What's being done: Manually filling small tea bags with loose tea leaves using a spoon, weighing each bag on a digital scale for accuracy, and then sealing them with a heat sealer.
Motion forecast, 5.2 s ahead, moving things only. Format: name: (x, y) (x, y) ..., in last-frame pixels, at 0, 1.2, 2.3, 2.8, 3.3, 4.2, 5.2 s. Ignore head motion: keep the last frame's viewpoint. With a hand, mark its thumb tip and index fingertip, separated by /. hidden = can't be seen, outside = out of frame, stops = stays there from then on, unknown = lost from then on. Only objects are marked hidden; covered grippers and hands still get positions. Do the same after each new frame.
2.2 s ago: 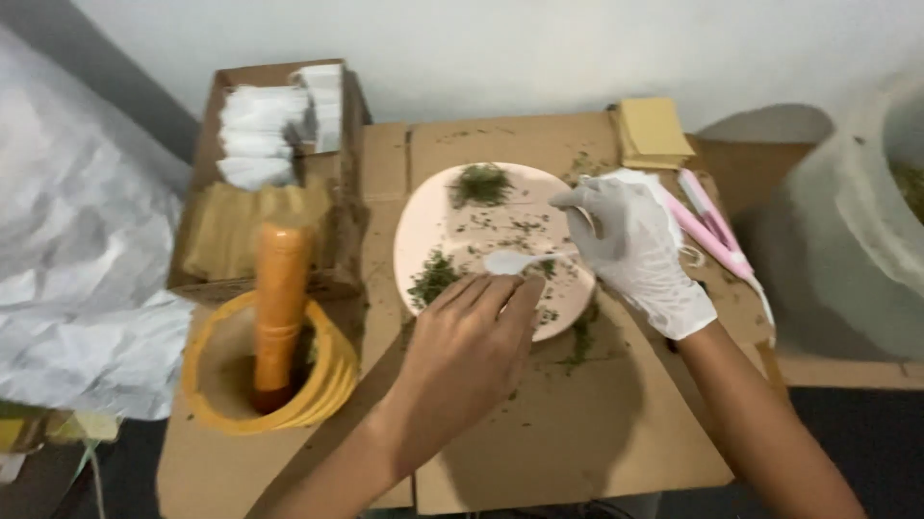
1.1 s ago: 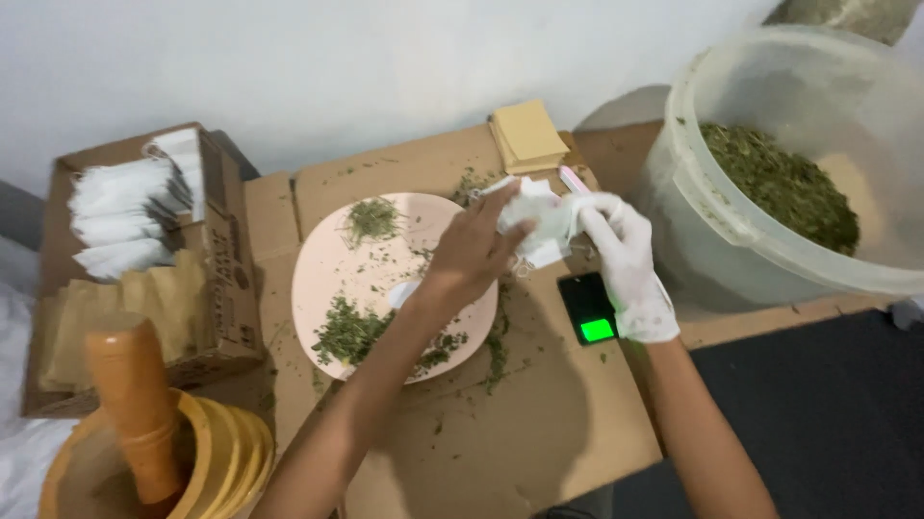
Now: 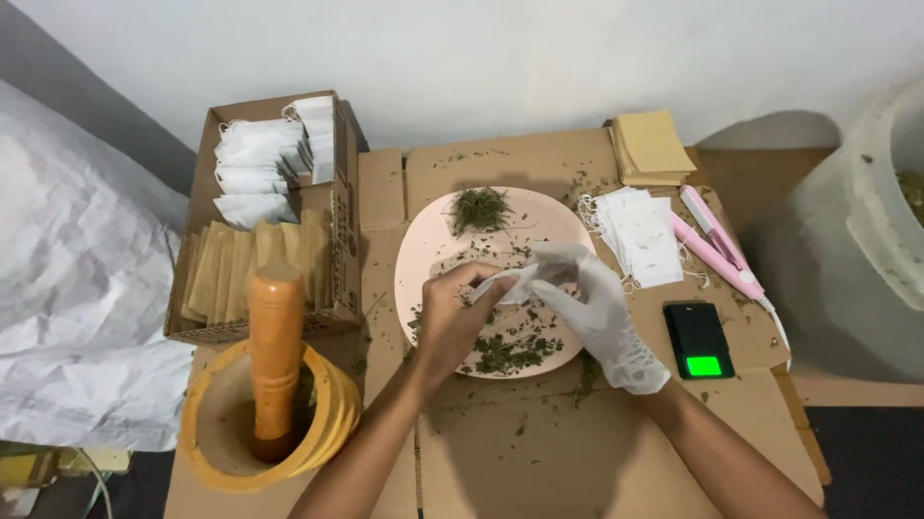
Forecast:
white plastic spoon: hidden hidden hidden hidden hidden (526, 287) (480, 292)
white tea bag: (505, 284) (505, 288) (508, 290) (516, 289) (523, 286) (441, 247) (400, 240)
left hand: (528, 282)/(524, 290) (524, 295)/(518, 282) (515, 287)/(520, 283) (523, 296)/(520, 265) (519, 292)/(521, 269) (455, 259)/(429, 234) (423, 248)/(384, 230)
right hand: (530, 280)/(532, 261) (522, 292)/(535, 274) (517, 300)/(519, 286) (523, 285)/(515, 287) (535, 285)/(525, 294) (534, 290)/(535, 282) (495, 282)/(494, 281)

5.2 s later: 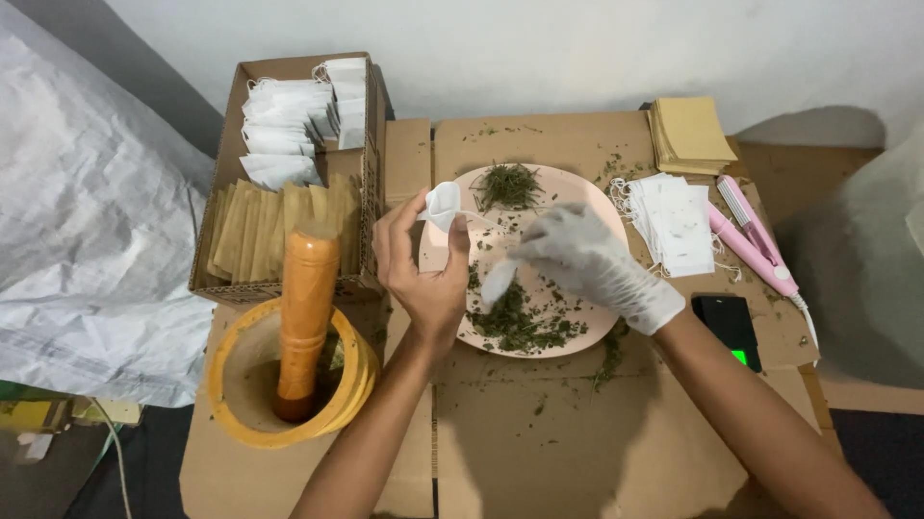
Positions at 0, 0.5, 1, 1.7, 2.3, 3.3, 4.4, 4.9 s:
white plastic spoon: (507, 270) (522, 296) (551, 302) (562, 262) (597, 274) (615, 231) (549, 235) (583, 228)
white tea bag: (440, 206) (441, 206) (444, 206) (458, 208) (463, 210) (511, 239) (513, 258) (480, 228)
left hand: (463, 216)/(424, 195) (461, 217)/(425, 194) (464, 218)/(429, 196) (475, 221)/(440, 195) (480, 223)/(450, 197) (533, 254)/(512, 214) (538, 264)/(525, 224) (502, 235)/(478, 203)
right hand: (523, 261)/(521, 260) (553, 307)/(548, 310) (573, 310)/(564, 304) (600, 273)/(575, 258) (630, 276)/(615, 271) (654, 231)/(625, 221) (618, 238)/(610, 234) (607, 239)/(612, 230)

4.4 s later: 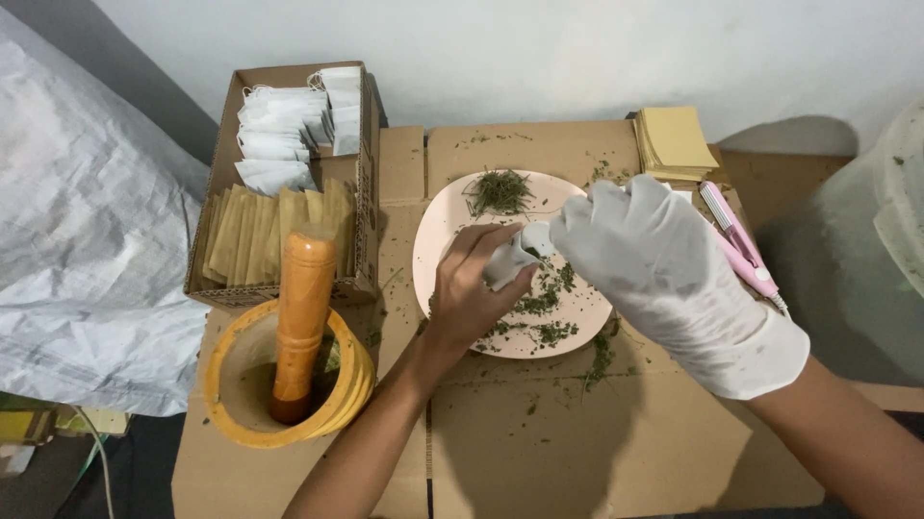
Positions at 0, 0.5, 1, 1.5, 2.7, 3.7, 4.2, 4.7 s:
white plastic spoon: (543, 236) (575, 231) (538, 257) (537, 309) (566, 222) (509, 282) (499, 235) (493, 271)
white tea bag: (508, 259) (476, 231) (469, 217) (470, 218) (508, 253) (466, 216) (453, 216) (455, 217)
left hand: (532, 265)/(520, 226) (498, 237)/(474, 206) (487, 227)/(461, 197) (489, 230)/(461, 199) (534, 262)/(514, 224) (488, 228)/(453, 197) (478, 222)/(440, 190) (484, 221)/(446, 190)
right hand: (609, 239)/(601, 236) (599, 241)/(604, 232) (562, 257)/(558, 256) (557, 304)/(552, 312) (605, 211)/(580, 210) (535, 285)/(525, 277) (521, 234)/(516, 238) (510, 267)/(506, 260)

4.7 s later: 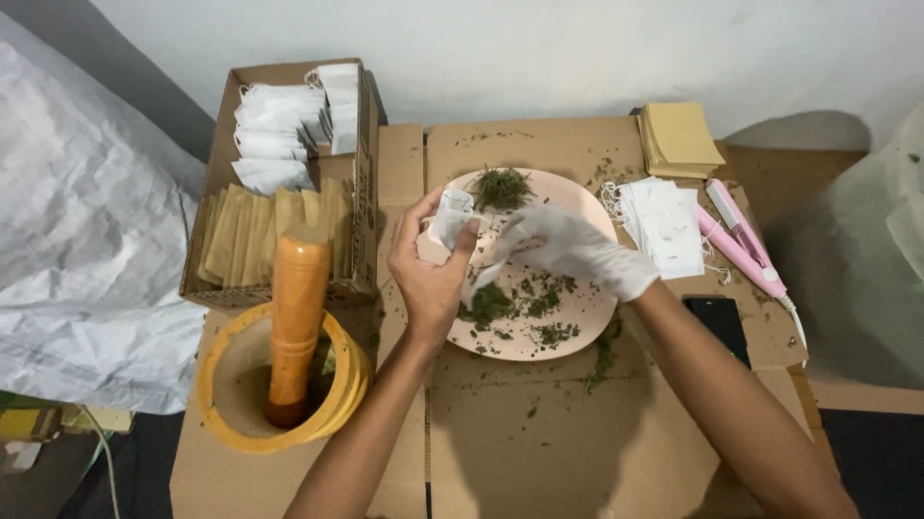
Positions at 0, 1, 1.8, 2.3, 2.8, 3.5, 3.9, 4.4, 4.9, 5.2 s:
white plastic spoon: (491, 272) (536, 305) (589, 218) (559, 222) (525, 229) (554, 238) (505, 291) (473, 271) (540, 288) (583, 291)
white tea bag: (450, 219) (456, 219) (491, 237) (501, 254) (494, 252) (479, 229) (463, 223) (451, 219) (458, 222) (461, 223)
left hand: (480, 223)/(441, 191) (486, 224)/(447, 191) (514, 246)/(492, 205) (527, 262)/(508, 222) (521, 262)/(503, 216) (500, 242)/(475, 209) (491, 230)/(457, 197) (480, 226)/(442, 192) (487, 228)/(449, 195) (487, 229)/(451, 194)
right hand: (508, 268)/(504, 262) (555, 302)/(550, 307) (619, 213)/(604, 205) (594, 202)/(573, 207) (637, 194)/(596, 242) (568, 236)/(579, 232) (527, 289)/(521, 290) (493, 255)/(490, 257) (577, 288)/(563, 288) (618, 284)/(612, 289)

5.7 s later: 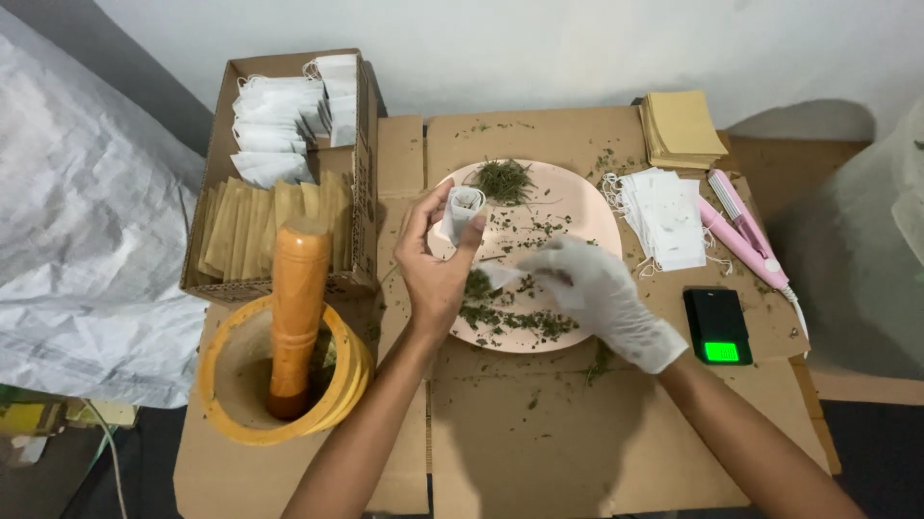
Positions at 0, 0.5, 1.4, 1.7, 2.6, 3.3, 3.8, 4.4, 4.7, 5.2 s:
white plastic spoon: (510, 272) (583, 203) (527, 228) (531, 228) (552, 225) hidden hidden (504, 240) stops
white tea bag: (462, 213) (501, 234) (508, 254) (507, 250) (507, 244) (529, 252) (540, 248) (542, 257) (545, 260) (536, 257)
left hand: (490, 219)/(453, 183) (521, 245)/(498, 200) (536, 259)/(515, 218) (535, 254)/(519, 216) (491, 220)/(490, 207) (518, 232)/(519, 222) (528, 242)/(532, 238) (545, 263)/(550, 265) (534, 257)/(547, 257) (546, 276)/(549, 253)
right hand: (530, 282)/(521, 268) (611, 200)/(603, 188) (563, 194)/(576, 225) (563, 194)/(572, 220) (568, 239)/(579, 231) (537, 262)/(546, 244) (548, 259)/(557, 248) (539, 255)/(541, 248) (560, 253)/(562, 252) (554, 250)/(558, 249)

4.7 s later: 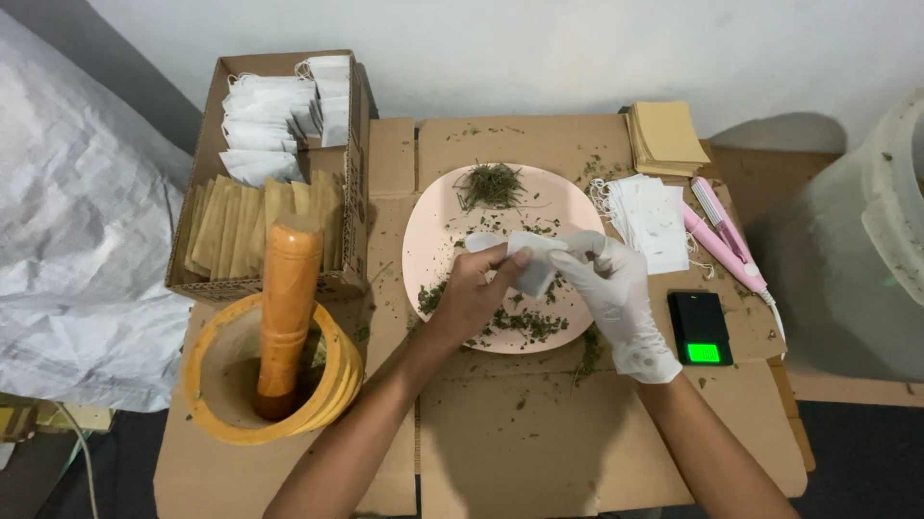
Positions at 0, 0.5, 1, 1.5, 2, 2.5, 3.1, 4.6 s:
white tea bag: (534, 262) (526, 259) (524, 270) (530, 270) (537, 259) (551, 259) (697, 297) (730, 310)
left hand: (524, 259)/(536, 259) (535, 278)/(539, 255) (535, 276)/(532, 270) (543, 280)/(535, 278) (543, 281)/(545, 267) (531, 262)/(538, 266) (675, 278)/(664, 286) (712, 280)/(705, 276)
right hand: (549, 255)/(551, 254) (544, 253)/(548, 252) (537, 255)/(541, 252) (544, 251)/(544, 253) (560, 244)/(558, 236) (580, 257)/(584, 243) (734, 303)/(743, 294) (780, 316)/(768, 321)

